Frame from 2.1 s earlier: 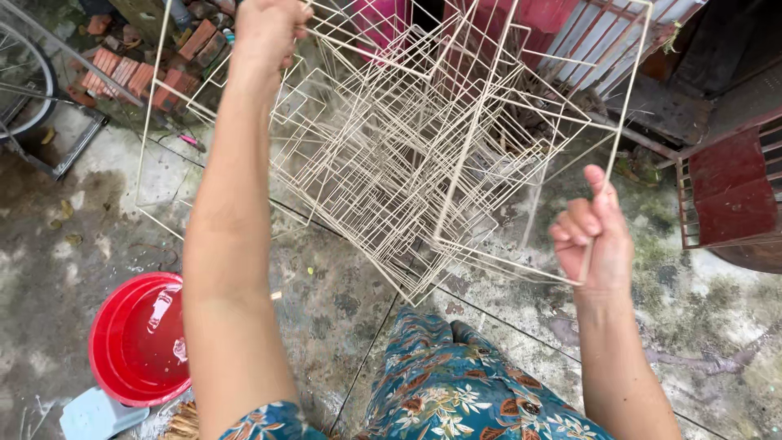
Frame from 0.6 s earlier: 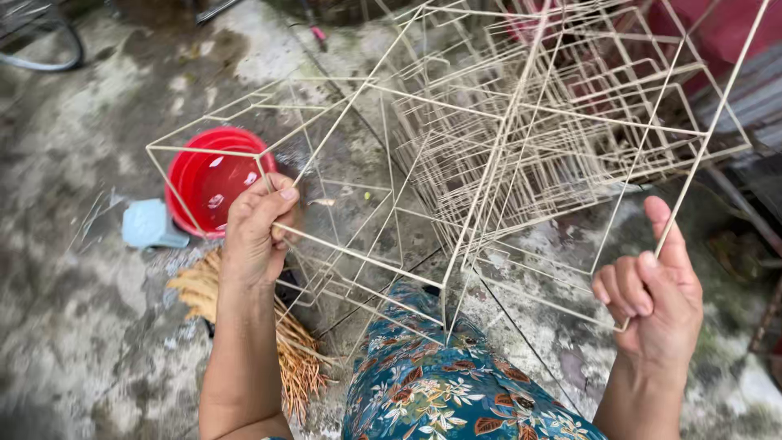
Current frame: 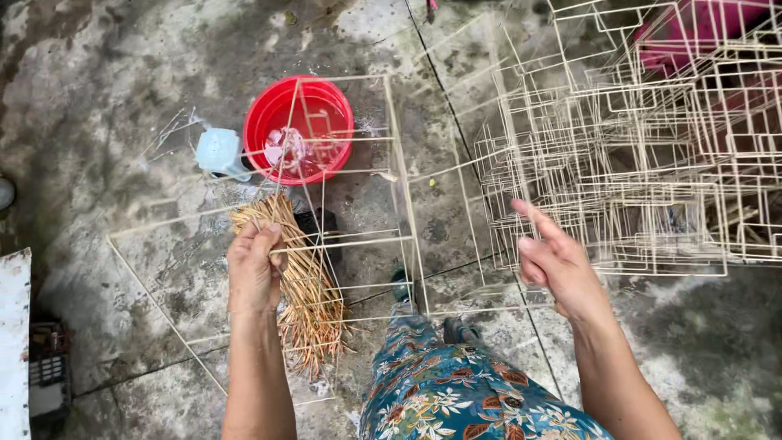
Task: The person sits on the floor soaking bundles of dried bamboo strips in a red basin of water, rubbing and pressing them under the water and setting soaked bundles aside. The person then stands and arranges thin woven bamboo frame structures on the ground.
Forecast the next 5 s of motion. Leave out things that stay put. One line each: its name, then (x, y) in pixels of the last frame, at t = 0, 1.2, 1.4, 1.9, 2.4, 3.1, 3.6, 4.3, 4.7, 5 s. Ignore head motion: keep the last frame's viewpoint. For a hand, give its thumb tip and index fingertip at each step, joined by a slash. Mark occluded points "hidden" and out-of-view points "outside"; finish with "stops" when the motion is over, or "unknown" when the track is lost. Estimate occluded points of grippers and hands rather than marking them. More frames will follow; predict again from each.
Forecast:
cream wire box frame: (226, 293) (325, 242) (326, 245) (338, 240) (358, 231) (354, 203) (360, 216) (360, 216) (376, 228) (383, 229)
cream wire box frame: (354, 202) (381, 203) (379, 204) (393, 205) (402, 198) (396, 180) (396, 180) (396, 180) (396, 180) (398, 188)
cream wire box frame: (470, 171) (444, 194) (440, 193) (443, 177) (448, 162) (449, 163) (449, 163) (449, 163) (449, 163) (443, 156)
left hand: (274, 226)/(273, 231) (345, 246)/(348, 248) (350, 247)/(352, 252) (349, 230)/(352, 232) (357, 213)/(361, 212) (355, 195)/(360, 202) (400, 273)/(385, 256) (379, 244)/(383, 228) (367, 209)/(369, 205) (372, 216)/(377, 213)
right hand: (520, 243)/(514, 206) (469, 182)/(465, 179) (454, 168)/(450, 169) (456, 138)/(455, 130) (436, 171)/(439, 151) (429, 186)/(427, 167) (438, 213)/(433, 202) (446, 248)/(449, 237) (454, 201)/(470, 205) (455, 179)/(459, 169)

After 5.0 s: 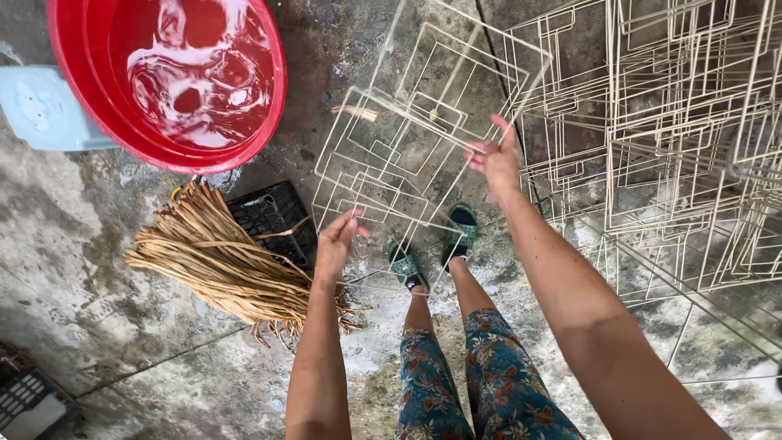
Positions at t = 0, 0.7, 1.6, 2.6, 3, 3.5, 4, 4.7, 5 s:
cream wire box frame: (373, 220) (403, 223) (481, 286) stops
cream wire box frame: (389, 165) (401, 144) (401, 144) (401, 144) (401, 144) (401, 144) (401, 144) (401, 144) hidden
cream wire box frame: (462, 79) (496, 81) (496, 81) (496, 81) (496, 81) (496, 81) (496, 81) (496, 81) hidden
row of four cream wire frames: hidden hidden hidden outside outside outside outside outside (770, 438)
left hand: (354, 220)/(360, 207) (361, 236)/(356, 218) (412, 274)/(406, 251) (549, 321)/(543, 286) outside outside outside outside/(743, 261) (780, 429)/(751, 394)
right hand: (488, 137)/(493, 110) (493, 179)/(523, 164) (528, 310)/(521, 288) outside outside outside outside outside outside

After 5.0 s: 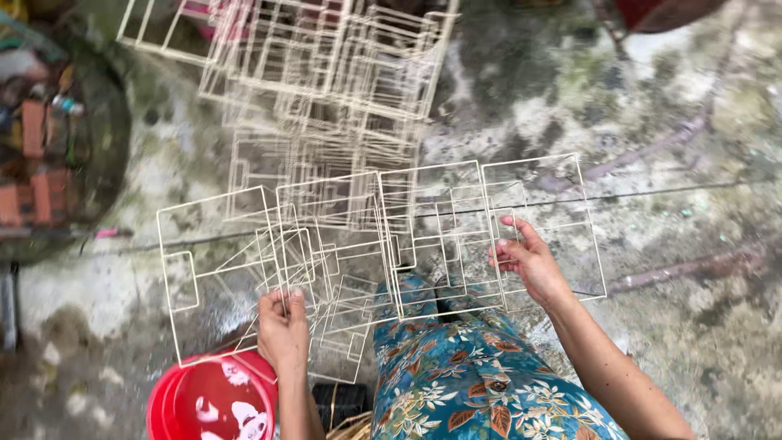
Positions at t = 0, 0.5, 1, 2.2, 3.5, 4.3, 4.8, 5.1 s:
row of four cream wire frames: (381, 251) (545, 268) (679, 299) outside outside outside outside outside
left hand: (298, 294)/(285, 299) (460, 287)/(442, 279) (581, 260)/(571, 248) outside outside outside outside outside/(777, 285)
right hand: (504, 242)/(504, 221) (675, 306)/(678, 283) outside outside outside outside outside outside

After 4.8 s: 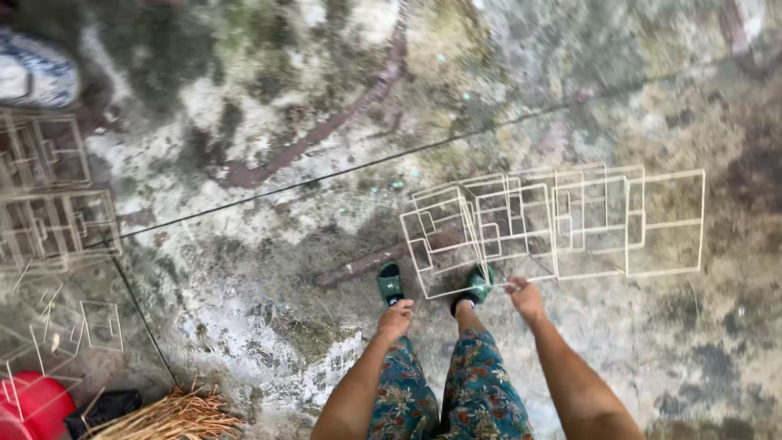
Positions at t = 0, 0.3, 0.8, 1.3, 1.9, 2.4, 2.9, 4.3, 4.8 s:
nested bunch of cream wire frames: hidden hidden hidden (61, 225) (61, 225) (61, 225) (61, 225) (65, 237) (88, 259)
left hand: (416, 304)/(419, 291) (361, 310)/(361, 296) (288, 348)/(289, 331) (285, 433)/(282, 421) outside (173, 431)/(179, 423) (56, 412)/(66, 400) (18, 269)/(20, 262) (47, 298)/(56, 289)
right hand: (497, 274)/(498, 265) (444, 297)/(440, 287) (420, 302)/(416, 295) (395, 326)/(390, 314) (191, 325)/(194, 315) (54, 255)/(49, 249) outside outside outside

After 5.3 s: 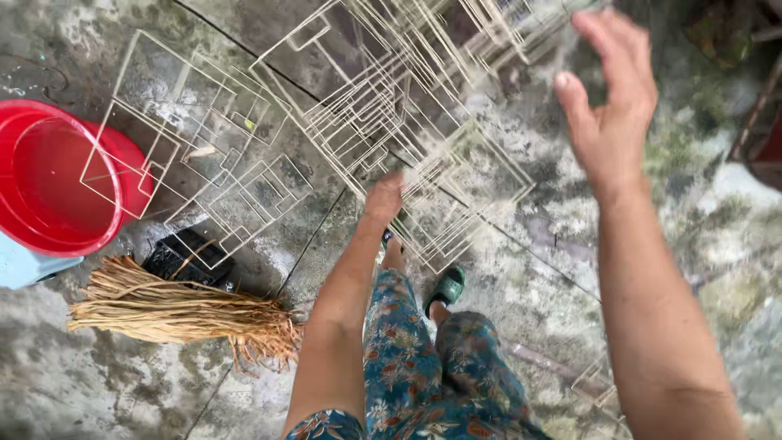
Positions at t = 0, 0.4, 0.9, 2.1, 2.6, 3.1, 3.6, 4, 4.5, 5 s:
nested bunch of cream wire frames: (389, 137) (417, 188) (440, 227) (515, 334) (539, 324) stops
left hand: (401, 180)/(409, 167) (460, 245)/(464, 241) (487, 318)/(491, 310) outside (510, 417)/(504, 398) (423, 394)/(419, 375) (336, 402)/(335, 387) (344, 431)/(342, 413) (282, 379)/(282, 368) (213, 277)/(200, 262)
right hand: (562, 93)/(576, 53) (536, 324)/(534, 316) (499, 400)/(503, 389) outside outside outside (508, 429)/(503, 413) (504, 394)/(499, 381) (426, 326)/(418, 314) (291, 237)/(291, 227)

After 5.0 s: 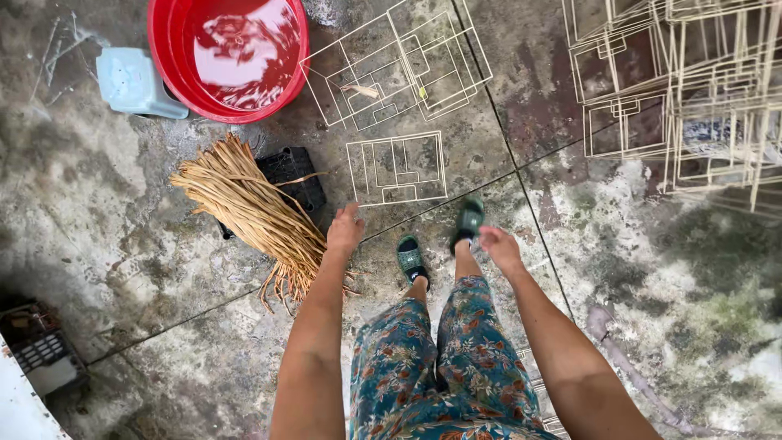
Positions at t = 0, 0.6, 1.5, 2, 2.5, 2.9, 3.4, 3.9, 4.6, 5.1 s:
cream wire box frame: (395, 169) (395, 169) (391, 217) (368, 224) (511, 47) (522, 51) outside outside outside outside
cream wire box frame: (360, 76) (360, 76) (385, 178) (401, 150) outside outside outside outside outside outside
cream wire box frame: (440, 59) (440, 59) (476, 156) (544, 173) outside outside outside outside outside outside
left hand: (364, 218)/(358, 197) (369, 155)/(354, 112) (384, 228)/(391, 221) (356, 222)/(384, 209) outside outside outside outside outside outside
right hand: (472, 227)/(470, 217) (403, 89)/(405, 57) (442, 170)/(444, 178) (490, 183)/(486, 185) outside outside outside outside (707, 70)/(702, 62) outside

